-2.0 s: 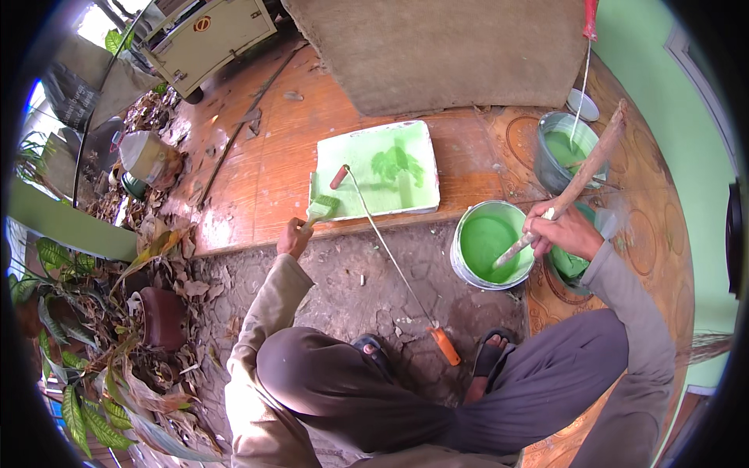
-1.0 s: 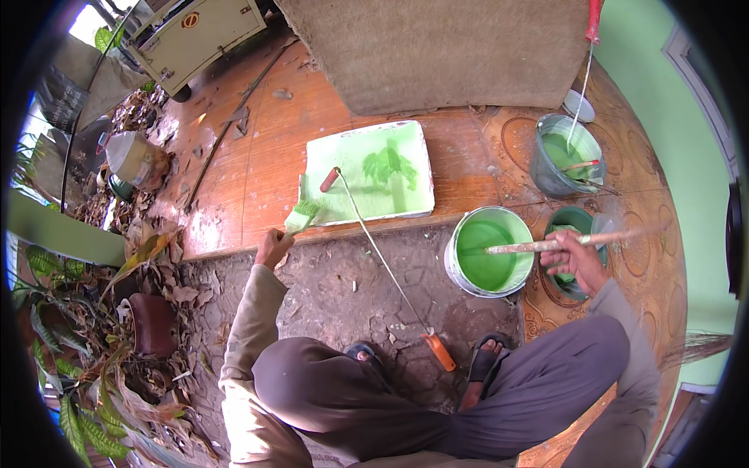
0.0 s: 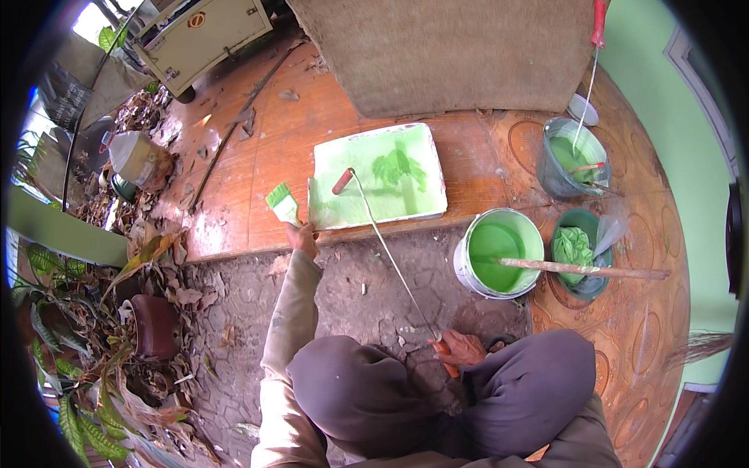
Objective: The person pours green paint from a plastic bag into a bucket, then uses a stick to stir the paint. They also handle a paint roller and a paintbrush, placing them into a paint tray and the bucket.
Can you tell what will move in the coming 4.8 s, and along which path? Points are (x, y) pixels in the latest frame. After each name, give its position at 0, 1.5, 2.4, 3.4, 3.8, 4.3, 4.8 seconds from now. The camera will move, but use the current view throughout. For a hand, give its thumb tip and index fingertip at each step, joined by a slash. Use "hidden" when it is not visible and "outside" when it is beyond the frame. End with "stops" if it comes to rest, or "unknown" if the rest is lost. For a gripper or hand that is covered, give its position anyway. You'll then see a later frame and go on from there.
paintbrush with green bristles: (287, 211) (226, 187) (278, 272) (275, 243) (297, 236) (328, 236) (334, 237)
paint roller with orange handle: (393, 263) (444, 211) (428, 198) (431, 214) (428, 222) (427, 236) (422, 252)
green-stained paint tray: (377, 177) (268, 167) (305, 197) (339, 191) (352, 181) (357, 180) (358, 178)
left hand: (314, 221)/(301, 220) (234, 200)/(222, 191) (309, 265)/(299, 257) (298, 250)/(293, 247) (314, 246)/(311, 246) (334, 248)/(324, 248) (325, 249)/(316, 248)
right hand: (436, 355)/(448, 343) (474, 327)/(475, 322) (479, 330)/(478, 319) (477, 333)/(477, 322) (474, 334)/(474, 323) (472, 335)/(471, 323) (455, 333)/(454, 328)

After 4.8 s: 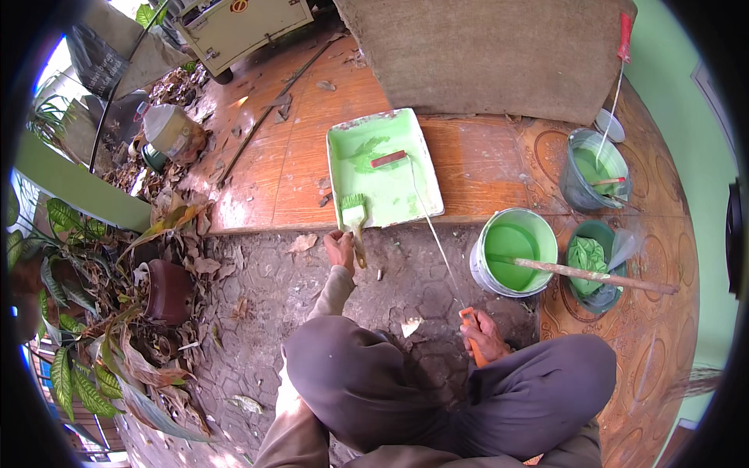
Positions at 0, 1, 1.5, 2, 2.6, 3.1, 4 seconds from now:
paint roller with orange handle: (438, 243) (433, 247) (434, 245) (472, 217) (444, 235) (440, 221) (440, 209)
left hand: (343, 233)/(334, 232) (330, 215)/(324, 206) (351, 179)/(358, 170) (463, 341)/(480, 327) (445, 447)/(446, 439) (435, 446)/(447, 439) (431, 437)/(449, 423)
right hand: (461, 327)/(461, 323) (459, 325)/(457, 323) (462, 332)/(457, 321) (528, 291)/(518, 250) (502, 330)/(497, 287) (492, 291)/(480, 257) (490, 265)/(478, 237)

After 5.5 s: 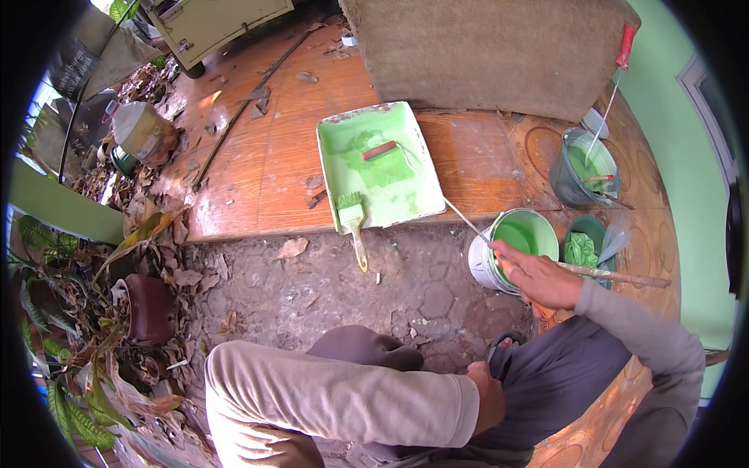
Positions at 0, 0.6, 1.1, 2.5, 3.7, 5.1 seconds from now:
paintbrush with green bristles: (353, 223) (353, 223) (353, 223) (209, 273) hidden (363, 222)
paint roller with orange handle: (461, 215) (471, 226) (466, 205) (477, 260) (505, 275) (445, 244)
green-stained paint tray: (379, 166) (379, 166) (378, 166) (261, 232) (304, 276) (381, 168)
left hand: (475, 411)/(500, 387) (406, 286)/(394, 283) (358, 229)/(354, 240) (203, 293)/(195, 274) (214, 370)/(211, 340) (362, 225)/(355, 226)
right hand: (513, 265)/(498, 243) (536, 290)/(517, 264) (519, 257)/(501, 227) (600, 355)/(573, 321) (605, 380)/(586, 344) (488, 356)/(496, 309)

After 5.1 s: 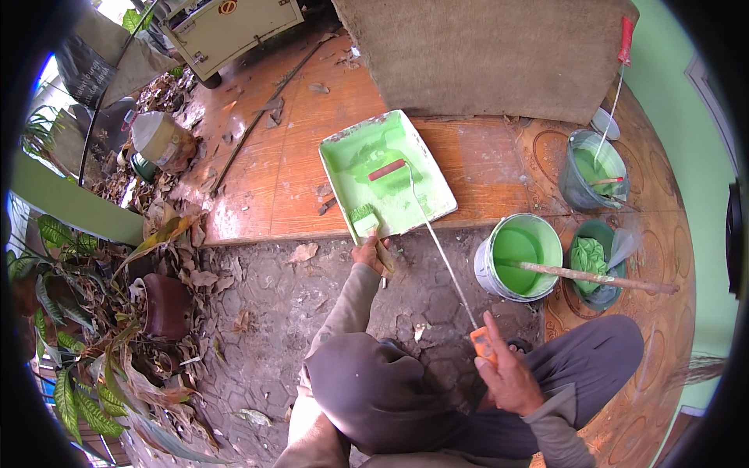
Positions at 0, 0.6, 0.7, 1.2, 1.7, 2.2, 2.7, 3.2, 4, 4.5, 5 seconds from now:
wooden stirring stick: (594, 277) (594, 277) (594, 277) (594, 277) (600, 276) (611, 268) (598, 229) (596, 210) stops
paint roller with orange handle: (440, 249) (419, 252) (416, 251) (426, 256) stops
left hand: (369, 232)/(363, 232) (336, 235)/(325, 232) (329, 220)/(318, 213) (392, 206)/(406, 190) (484, 429)/(492, 415) (461, 444)/(469, 425) (454, 445)/(462, 432) (449, 454)/(463, 445) stops
right hand: (481, 361)/(490, 314) (441, 356)/(453, 349) (441, 357)/(454, 350) (669, 350)/(648, 360) (577, 269)/(569, 266) (579, 267)/(579, 275) (564, 241)/(567, 251) (560, 223)/(565, 235) stops

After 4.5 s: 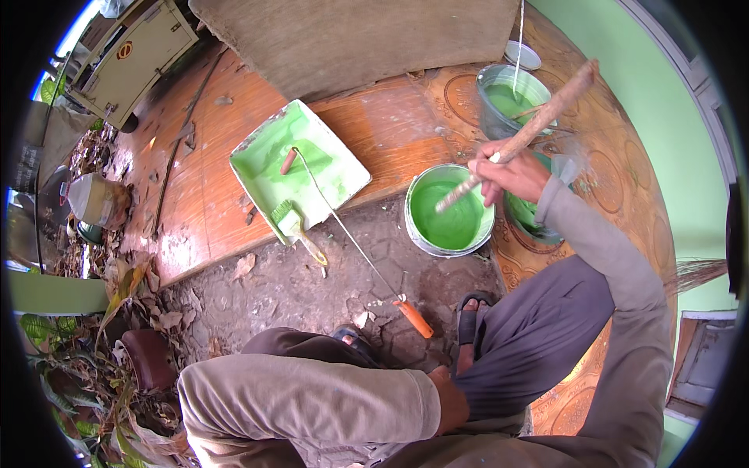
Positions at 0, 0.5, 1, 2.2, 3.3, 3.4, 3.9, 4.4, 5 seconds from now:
wooden stirring stick: (515, 144) (516, 146) (517, 160) (509, 156) (511, 158) (516, 154) (512, 152) (518, 146) (509, 154)
left hand: (431, 425)/(444, 411) (434, 424)/(443, 412) (428, 426)/(443, 411) (422, 420)/(436, 404) (425, 426)/(433, 412) (425, 427)/(433, 413) (426, 432)/(431, 419) (428, 438)/(430, 426) (432, 443)/(430, 436)
right hand: (477, 164)/(483, 176) (478, 168)/(488, 178) (468, 181)/(477, 187) (477, 180)/(485, 186) (479, 176)/(483, 185) (483, 173)/(487, 180) (484, 177)/(492, 189) (483, 172)/(489, 179) (475, 174)/(482, 184)

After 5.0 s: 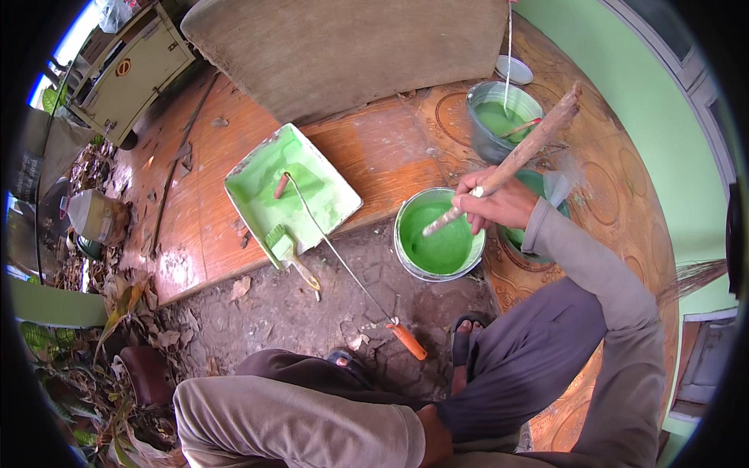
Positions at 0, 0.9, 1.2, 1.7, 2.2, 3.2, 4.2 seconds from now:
wooden stirring stick: (500, 175) (505, 167) (508, 162) (498, 167) (511, 158) stops
left hand: (425, 463)/(423, 456) (423, 450)/(427, 443) (430, 448)/(429, 442) (430, 446)/(430, 440) (432, 445)/(432, 439) (428, 445)/(427, 438) (427, 443)/(426, 437)

